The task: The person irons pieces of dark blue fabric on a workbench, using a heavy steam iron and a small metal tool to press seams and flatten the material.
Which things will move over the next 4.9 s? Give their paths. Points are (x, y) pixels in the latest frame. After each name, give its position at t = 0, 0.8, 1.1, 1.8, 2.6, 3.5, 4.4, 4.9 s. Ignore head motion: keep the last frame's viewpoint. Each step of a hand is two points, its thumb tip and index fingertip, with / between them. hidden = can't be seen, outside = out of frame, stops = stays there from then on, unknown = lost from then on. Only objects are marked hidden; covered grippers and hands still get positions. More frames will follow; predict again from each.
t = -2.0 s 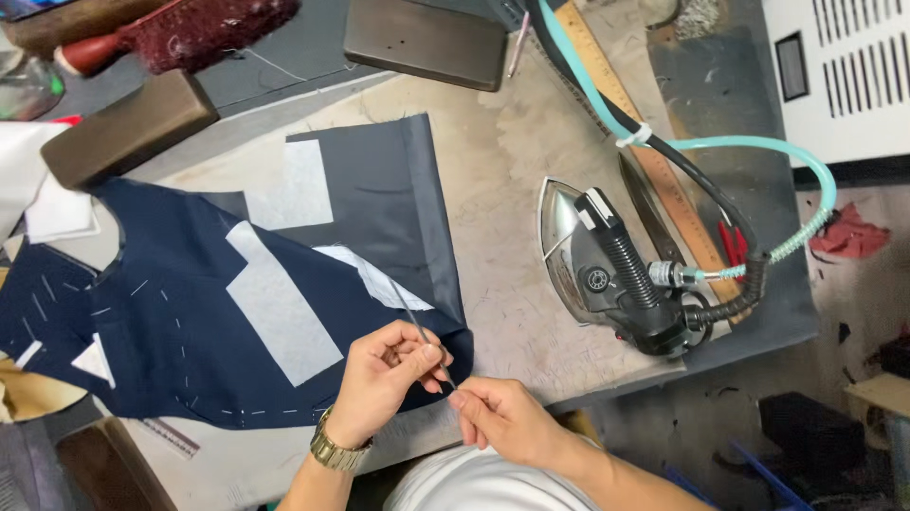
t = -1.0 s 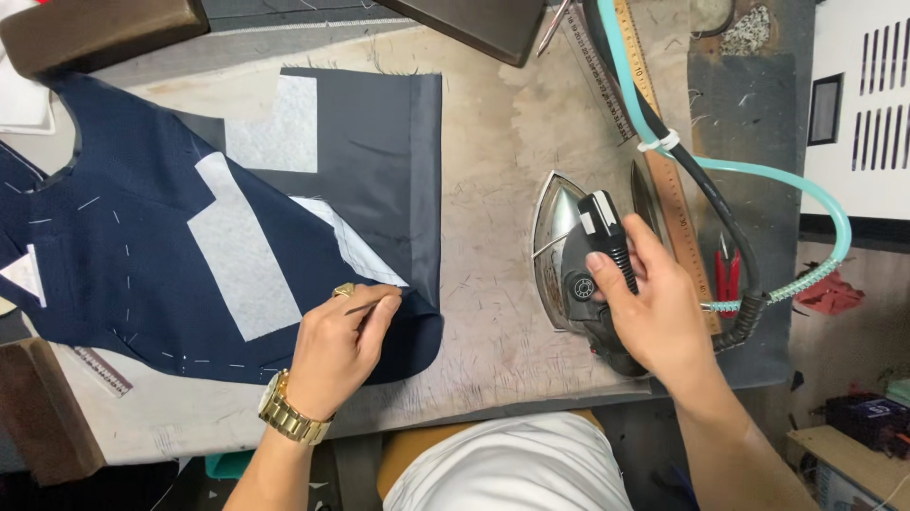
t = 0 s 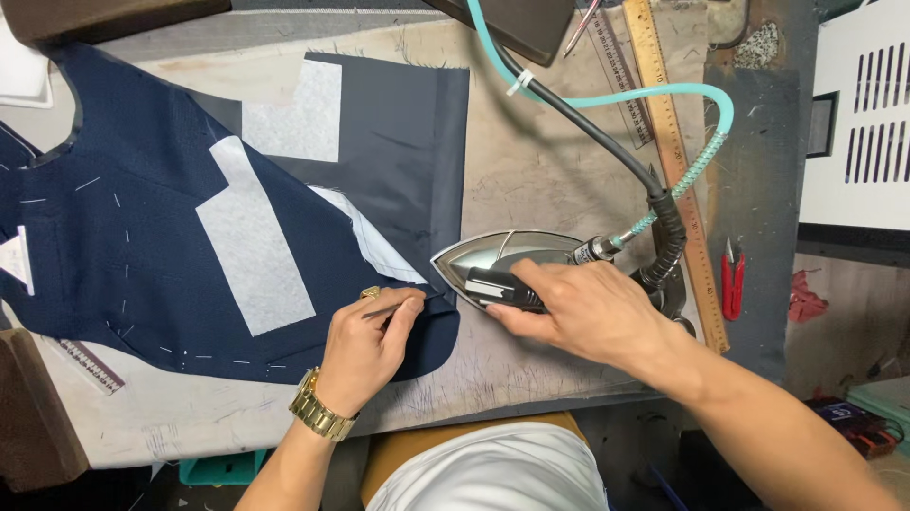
steam iron: (533, 281) (550, 291) (571, 303) (533, 296) (563, 298) (594, 280) (540, 304) (535, 295)
thin metal tool: (398, 305) (390, 308) (390, 307) (393, 264) (391, 253) (390, 270) (404, 224) (401, 214)
left hand: (416, 297)/(427, 298) (409, 295)/(421, 299) (410, 296)/(422, 297) (417, 252)/(427, 254) (415, 241)/(426, 244) (411, 265)/(422, 280) (422, 219)/(427, 236) (416, 210)/(422, 224)
right hand: (493, 308)/(517, 285) (511, 361)/(535, 322) (553, 371)/(582, 335) (499, 340)/(525, 303) (541, 322)/(560, 294) (580, 286)/(607, 276) (506, 339)/(533, 307) (500, 328)/(530, 295)

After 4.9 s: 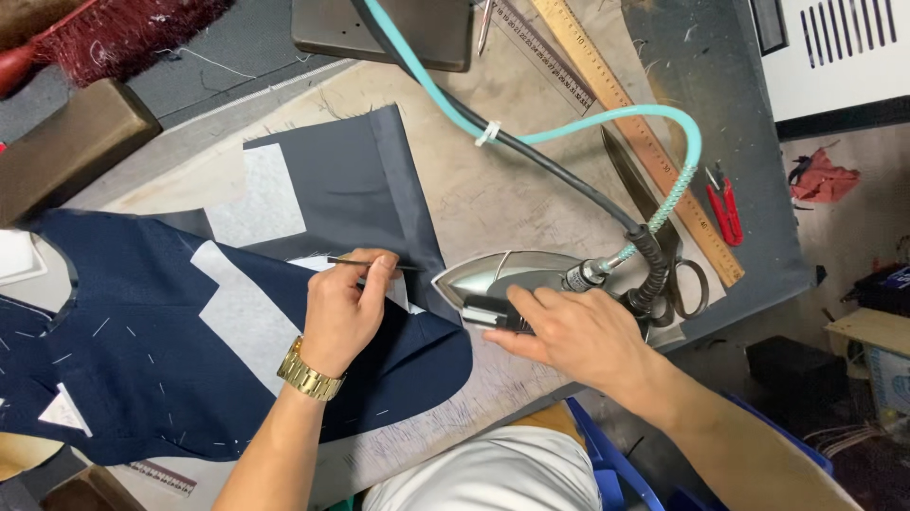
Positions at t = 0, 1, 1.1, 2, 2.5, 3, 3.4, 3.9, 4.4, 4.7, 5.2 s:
steam iron: (523, 295) (555, 266) (548, 267) (493, 287) (535, 231) (555, 237) (517, 279) (479, 277) (516, 201) (527, 244) (471, 270)
thin metal tool: (373, 264) (354, 257) (353, 257) (346, 252) (349, 254) (353, 260) (343, 233) (341, 232) (326, 220) (331, 216) (332, 213)
left hand: (385, 256)/(396, 265) (359, 250)/(374, 256) (360, 249)/(373, 255) (354, 244)/(376, 258) (353, 245)/(366, 250) (364, 249)/(376, 255) (347, 226)/(364, 232) (349, 226)/(366, 231) (330, 208)/(350, 220) (334, 207)/(354, 214) (339, 208)/(358, 212)
right hand: (497, 339)/(517, 298) (535, 278)/(551, 253) (529, 282)/(544, 256) (458, 315)/(493, 284) (516, 225)/(549, 207) (536, 234)/(554, 219) (495, 315)/(507, 278) (444, 312)/(476, 271) (496, 202)/(532, 177) (499, 267)/(514, 232) (425, 316)/(452, 266)

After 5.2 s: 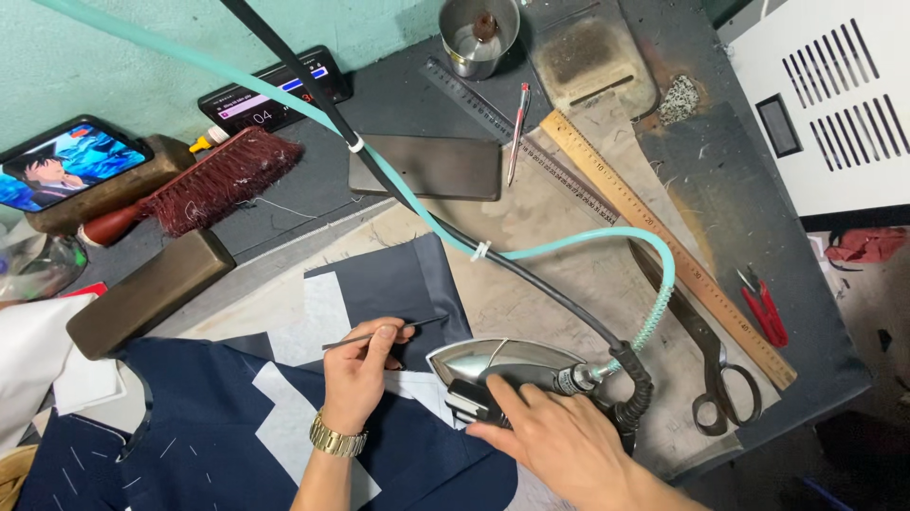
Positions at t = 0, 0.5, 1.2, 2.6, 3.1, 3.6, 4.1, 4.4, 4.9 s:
steam iron: (515, 387) (534, 302) (506, 371) (491, 342) (513, 255) (550, 344) (495, 359) (504, 311) (517, 256)
thin metal tool: (381, 332) (361, 316) (371, 303) (366, 281) (354, 280) (367, 294) (374, 298) (365, 284) (353, 274)
left hand: (388, 328)/(404, 328) (363, 308)/(381, 309) (376, 298)/(392, 298) (367, 277)/(384, 274) (354, 274)/(369, 267) (366, 287)/(385, 286) (379, 292)/(394, 290) (368, 280)/(384, 272) (355, 264)/(372, 261)
right hand: (471, 436)/(496, 383) (505, 312)/(543, 280) (465, 420)/(491, 371) (455, 370)/(492, 334) (476, 241)/(523, 236) (527, 362)/(543, 329) (457, 392)/(493, 362) (473, 329)/(508, 292) (489, 247)/(522, 234)

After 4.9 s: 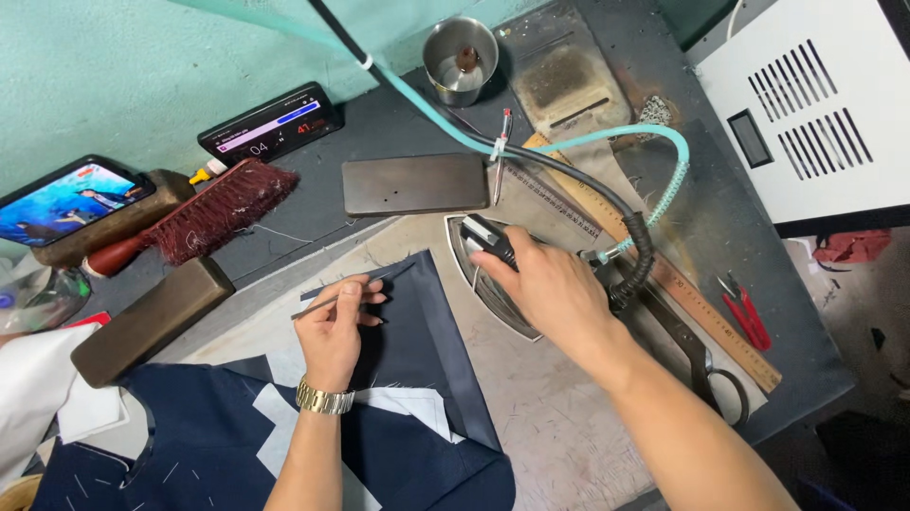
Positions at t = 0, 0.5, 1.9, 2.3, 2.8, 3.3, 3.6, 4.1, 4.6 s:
steam iron: (506, 270) (497, 340) (495, 337) (492, 331) (492, 254) (501, 369) (486, 351) (510, 260) (588, 327)
thin metal tool: (350, 292) (354, 285) (286, 249) stops
left hand: (352, 283)/(368, 279) (354, 279)/(370, 276) (411, 266)/(395, 284) (409, 267)/(394, 283) (401, 258)/(395, 273) (401, 264)/(389, 277) (401, 262)/(388, 273) (363, 306)/(363, 293) (344, 484)/(348, 479)
right hand: (479, 262)/(511, 248) (467, 376)/(490, 342) (466, 372)/(490, 346) (465, 364)/(489, 337) (467, 239)/(493, 231) (485, 402)/(504, 379) (456, 387)/(485, 349) (488, 246)/(530, 243) (563, 307)/(588, 302)

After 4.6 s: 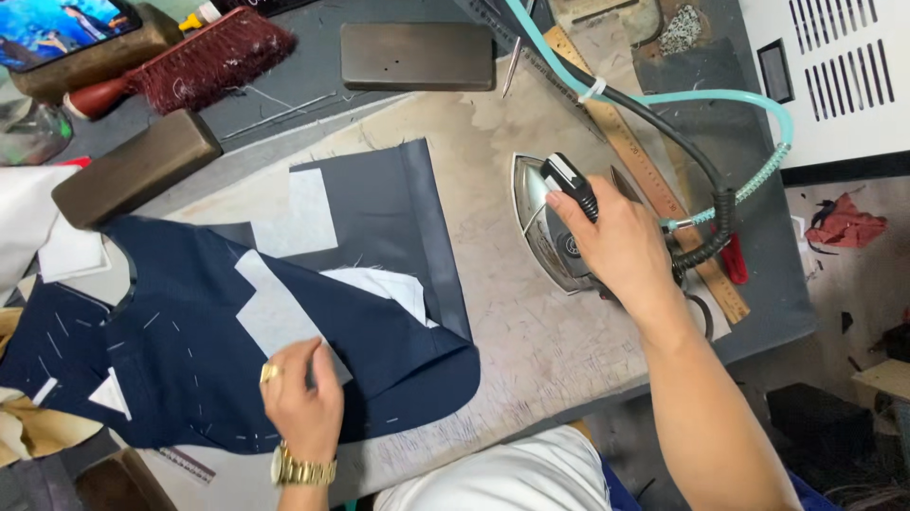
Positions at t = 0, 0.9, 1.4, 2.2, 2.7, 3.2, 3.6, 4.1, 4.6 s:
steam iron: (573, 224) (477, 250) (470, 218) (466, 197) (502, 169) (470, 191) (511, 172) (576, 241) (575, 254)
navy lined jacket panel: (259, 324) (259, 324) (259, 324) (259, 324) (259, 324) (259, 324) (259, 324) (270, 332) (268, 342)
left hand: (316, 345)/(321, 342) (413, 187)/(395, 196) (404, 175)/(390, 194) (395, 158)/(380, 166) (399, 152)/(376, 165) (397, 153)/(377, 166) (347, 220)/(344, 216) (330, 391)/(298, 404) (321, 392)/(329, 401)
right hand: (552, 199)/(578, 203) (453, 275)/(474, 257) (451, 216)/(488, 209) (441, 207)/(468, 195) (475, 154)/(505, 158) (443, 190)/(477, 192) (484, 146)/(524, 159) (585, 299)/(586, 249) (453, 337)/(453, 299)

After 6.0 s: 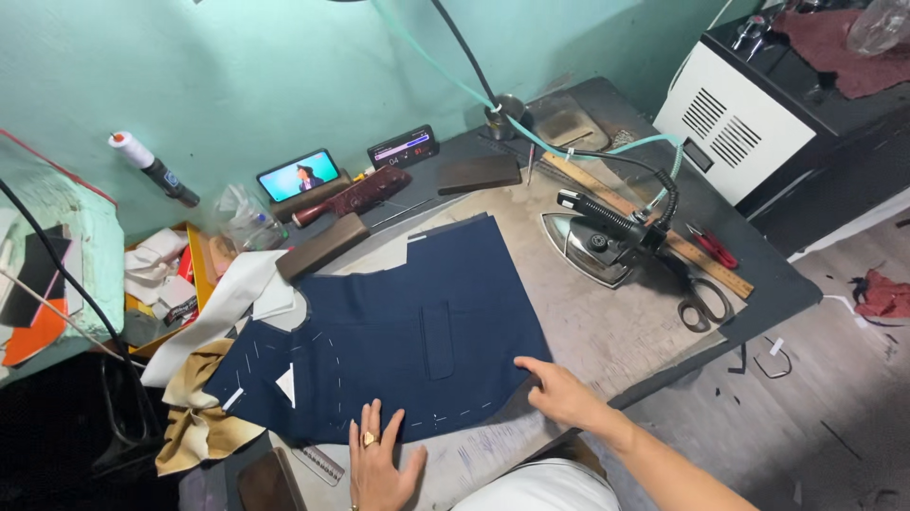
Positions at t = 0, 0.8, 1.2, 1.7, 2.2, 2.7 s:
navy lined jacket panel: (391, 338) (443, 329) (438, 363) (397, 319) stops
left hand: (421, 449)/(400, 409) (275, 379)/(276, 370) (293, 362)/(294, 360) (368, 337)/(360, 313) (422, 355)/(415, 333) (435, 350)/(430, 322)
right hand: (538, 392)/(514, 360) (650, 199)/(640, 193) (501, 245)/(513, 260) (475, 318)/(477, 307) (529, 362)/(532, 349) (477, 352)/(483, 327)

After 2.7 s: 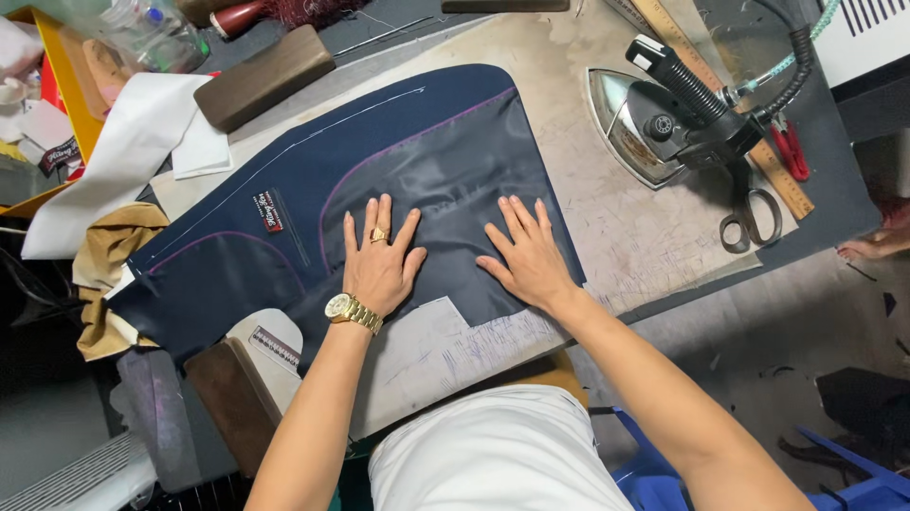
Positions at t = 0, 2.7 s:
left hand: (424, 249)/(418, 211) (468, 231)/(483, 221)
right hand: (476, 257)/(487, 225) (605, 252)/(614, 236)

